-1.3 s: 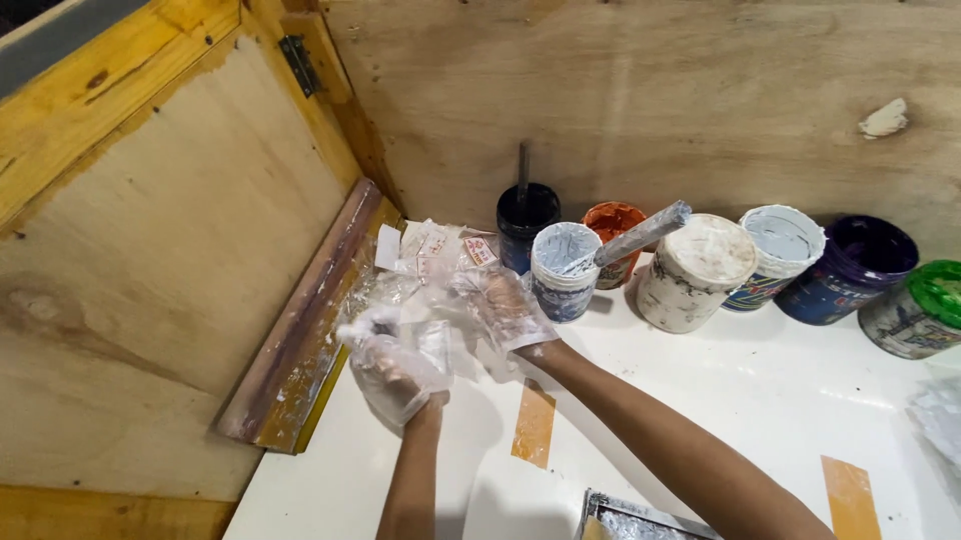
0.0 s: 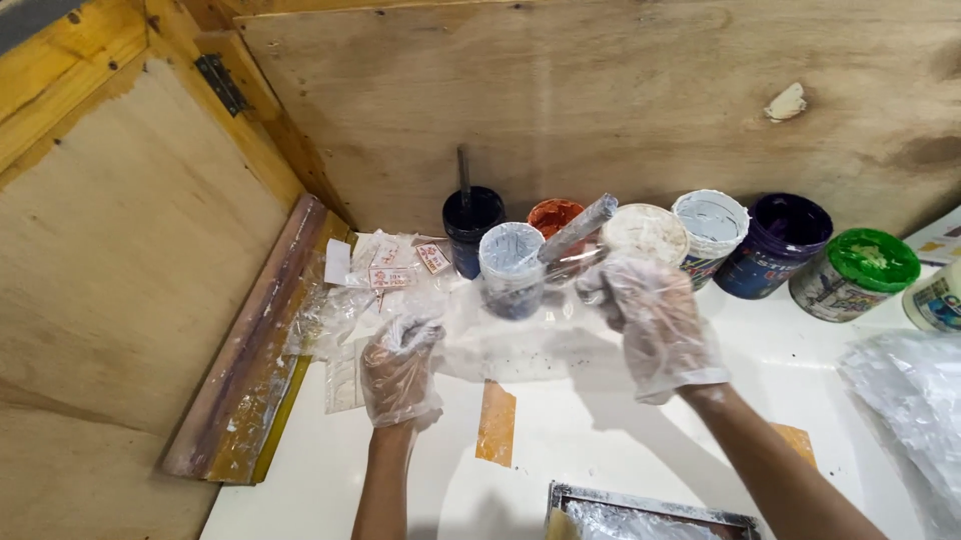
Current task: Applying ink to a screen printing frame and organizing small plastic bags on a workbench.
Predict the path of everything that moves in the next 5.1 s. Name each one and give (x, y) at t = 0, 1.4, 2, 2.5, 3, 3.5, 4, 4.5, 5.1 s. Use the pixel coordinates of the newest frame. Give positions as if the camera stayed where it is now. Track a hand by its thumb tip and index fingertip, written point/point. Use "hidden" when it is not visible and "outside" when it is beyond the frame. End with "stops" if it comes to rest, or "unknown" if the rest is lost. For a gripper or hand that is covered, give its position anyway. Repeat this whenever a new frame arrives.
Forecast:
clear plastic bag strip: (510, 305) (669, 311) (612, 299) (596, 300) (606, 285) (629, 334) (621, 388) (638, 401) (658, 400)
left hand: (454, 356)/(439, 331) (649, 332)/(639, 318) (594, 293)/(574, 271) (520, 252)/(514, 237) (492, 265)/(475, 249) (461, 316)/(472, 303) (514, 400)/(502, 402) (511, 416)/(507, 405) (502, 431)/(514, 407)
right hand: (594, 282)/(591, 297) (682, 310)/(666, 287) (650, 371)/(627, 342) (669, 349)/(680, 358) (711, 332)/(713, 342) (721, 331)/(747, 357) (693, 385)/(697, 390) (726, 378)/(724, 386) (728, 416)/(743, 403)

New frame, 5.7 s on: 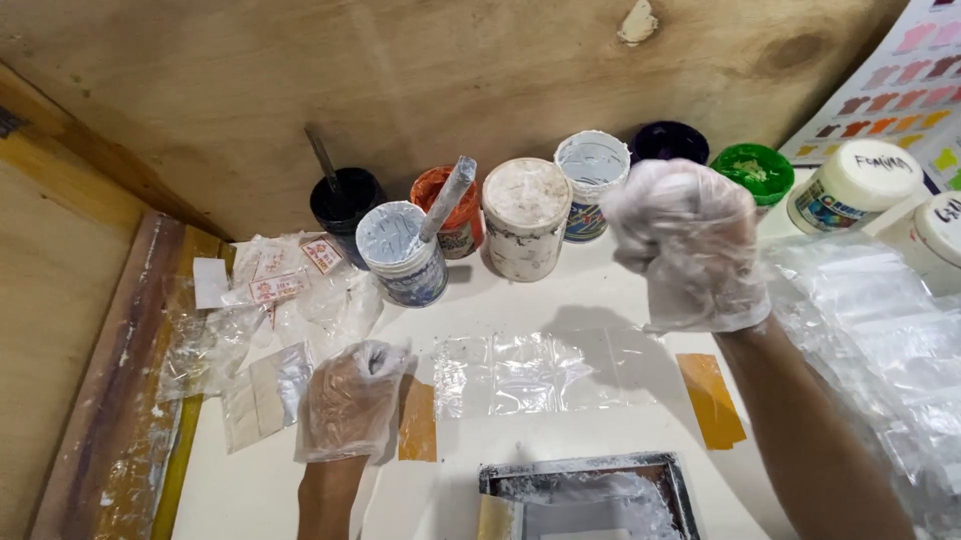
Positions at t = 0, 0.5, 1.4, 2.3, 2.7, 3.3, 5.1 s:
clear plastic bag strip: (556, 370) (557, 374) (557, 374) (535, 374) stops
small screen printing frame: (586, 504) (586, 504) (586, 504) (586, 504) (589, 514) (543, 454) (525, 423)
small yellowish squeegee: (499, 517) (499, 517) (499, 517) (499, 517) (499, 517) (484, 375) (500, 338)
left hand: (408, 357)/(392, 373) (458, 386)/(438, 341) (449, 387)/(438, 343) (451, 389)/(438, 346) (384, 357)/(386, 340) (393, 356)/(406, 332) (447, 371)/(439, 372)
right hand: (650, 216)/(656, 218) (550, 338)/(572, 342) (624, 350)/(628, 320) (627, 286)/(645, 307) (540, 484)/(566, 472) (555, 393)/(555, 392) (510, 345)/(518, 331)

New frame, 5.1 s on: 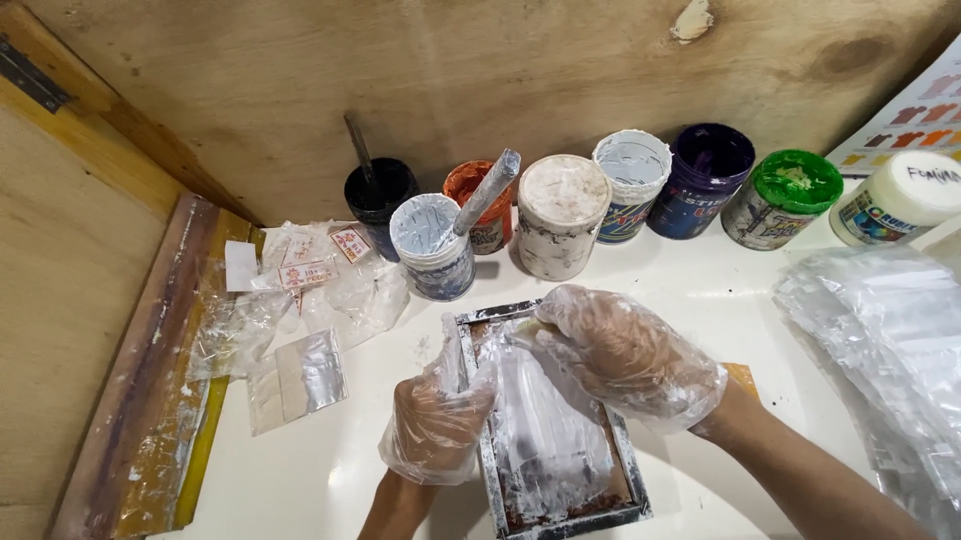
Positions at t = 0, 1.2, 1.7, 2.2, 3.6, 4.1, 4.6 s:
small screen printing frame: (550, 420) (419, 407) (373, 404) (395, 399) (474, 391) stops
small yellowish squeegee: (529, 333) (548, 280) (521, 326) (522, 318) (507, 356) (515, 318) (467, 333)
left hand: (469, 364)/(460, 364) (324, 355)/(361, 375) (293, 356)/(318, 361) (296, 354)/(341, 365) (433, 372)/(425, 373) (429, 370)/(410, 371) (434, 364)/(414, 360)
right hand: (543, 341)/(550, 327) (562, 277)/(557, 278) (534, 320)/(533, 330) (527, 325)/(526, 329) (508, 364)/(506, 375) (505, 318)/(492, 324) (469, 329)/(464, 342)

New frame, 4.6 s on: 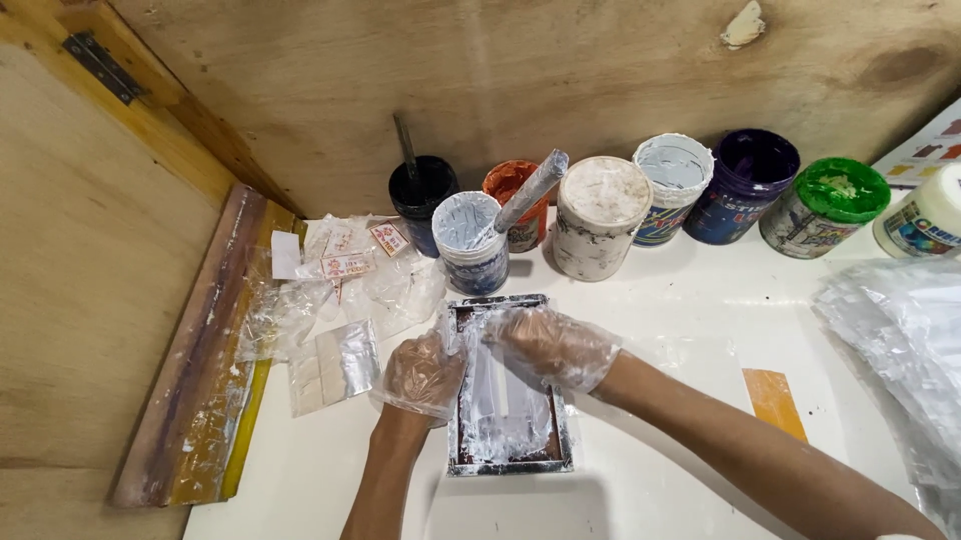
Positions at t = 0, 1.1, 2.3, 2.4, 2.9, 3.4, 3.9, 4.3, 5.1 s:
small screen printing frame: (506, 386) (508, 385) (508, 386) (505, 385) (405, 375) (433, 401) (549, 382) stops
small yellowish squeegee: (495, 330) (506, 437) (578, 303) (580, 305) (577, 307) (590, 305) (601, 302) (592, 305) (583, 313)
left hand: (464, 359)/(444, 354) (460, 361)/(448, 359) (457, 359)/(437, 351) (452, 360)/(432, 352) (386, 365)/(366, 355) (415, 373)/(392, 360) (498, 360)/(468, 346) (483, 342)/(477, 346) (463, 335)/(469, 353)
right hand: (499, 327)/(493, 338) (527, 408)/(505, 415) (573, 282)/(576, 286) (577, 284)/(580, 288) (580, 291)/(585, 301) (596, 290)/(597, 301) (615, 282)/(606, 297) (600, 326)/(599, 297) (597, 337)/(587, 300)

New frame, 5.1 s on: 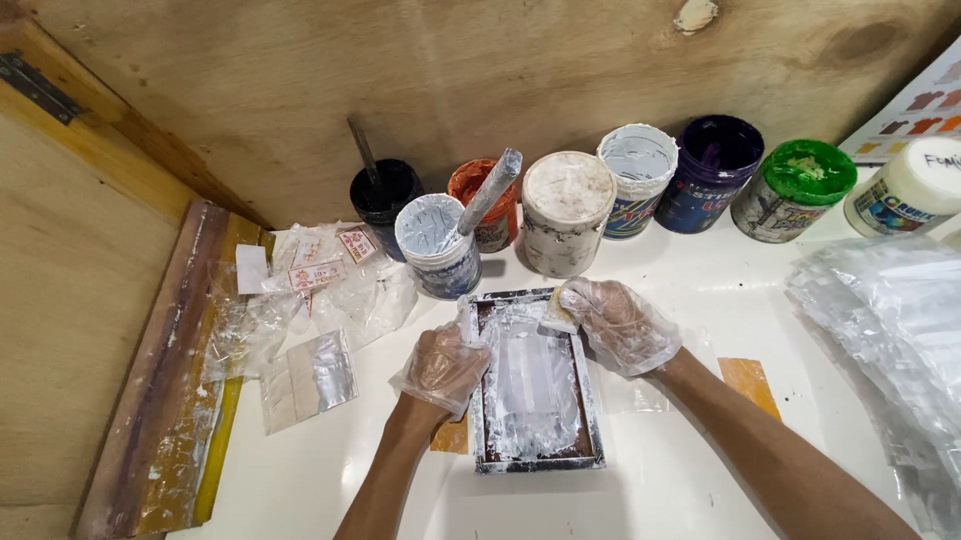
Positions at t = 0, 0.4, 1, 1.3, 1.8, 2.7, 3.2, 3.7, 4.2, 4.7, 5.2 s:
small yellowish squeegee: (559, 310) (558, 313) (546, 310) (521, 325) (527, 347) (504, 330) (512, 372) (536, 320) (507, 339) (532, 424) (550, 358)
left hand: (438, 340)/(445, 358) (450, 345)/(454, 352) (442, 346)/(446, 352) (436, 364)/(437, 372) (472, 367)/(465, 364) (425, 354)/(441, 355) (438, 346)/(462, 342) (434, 346)/(452, 343) (428, 348)/(444, 355) (453, 358)/(461, 355) (485, 351)/(476, 343)
right hand: (574, 334)/(561, 297) (552, 301)/(560, 321) (547, 306)/(550, 313) (535, 339)/(516, 322) (551, 355)/(530, 353) (499, 339)/(476, 339) (522, 357)/(512, 353) (540, 322)/(542, 326) (526, 348)/(520, 349) (566, 416)/(546, 415) (556, 348)/(537, 370)

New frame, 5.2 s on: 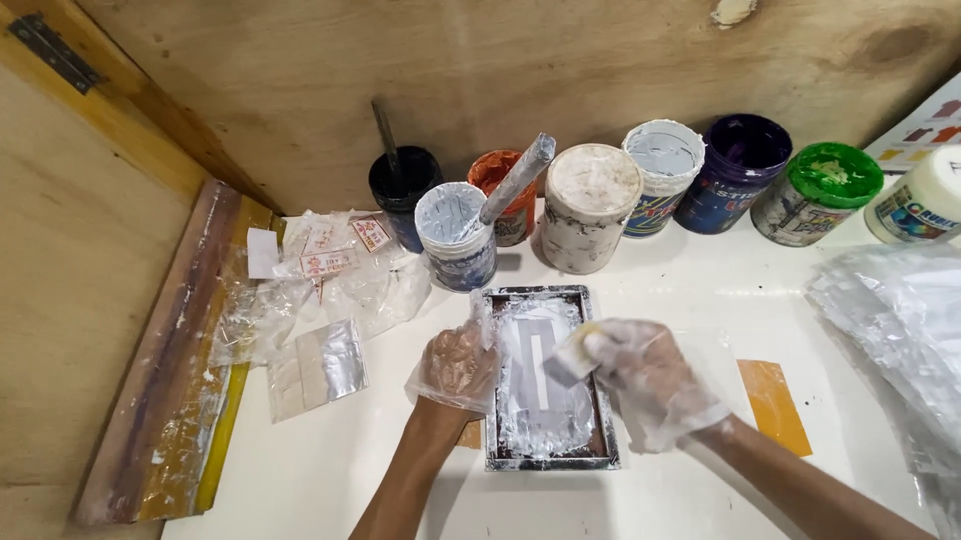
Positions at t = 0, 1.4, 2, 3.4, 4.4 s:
small screen printing frame: (545, 378) (410, 378) (541, 384) (611, 383) (625, 389)
small yellowish squeegee: (574, 354) (644, 304) (692, 300) (654, 341) (598, 306)
left hand: (494, 349)/(484, 340) (381, 346)/(365, 325) (496, 351)/(481, 348) (561, 347)/(543, 345) (482, 352)/(512, 325)
right hand: (581, 344)/(559, 366) (657, 290)/(653, 304) (715, 271)/(692, 303) (649, 341)/(653, 341) (619, 312)/(617, 315)

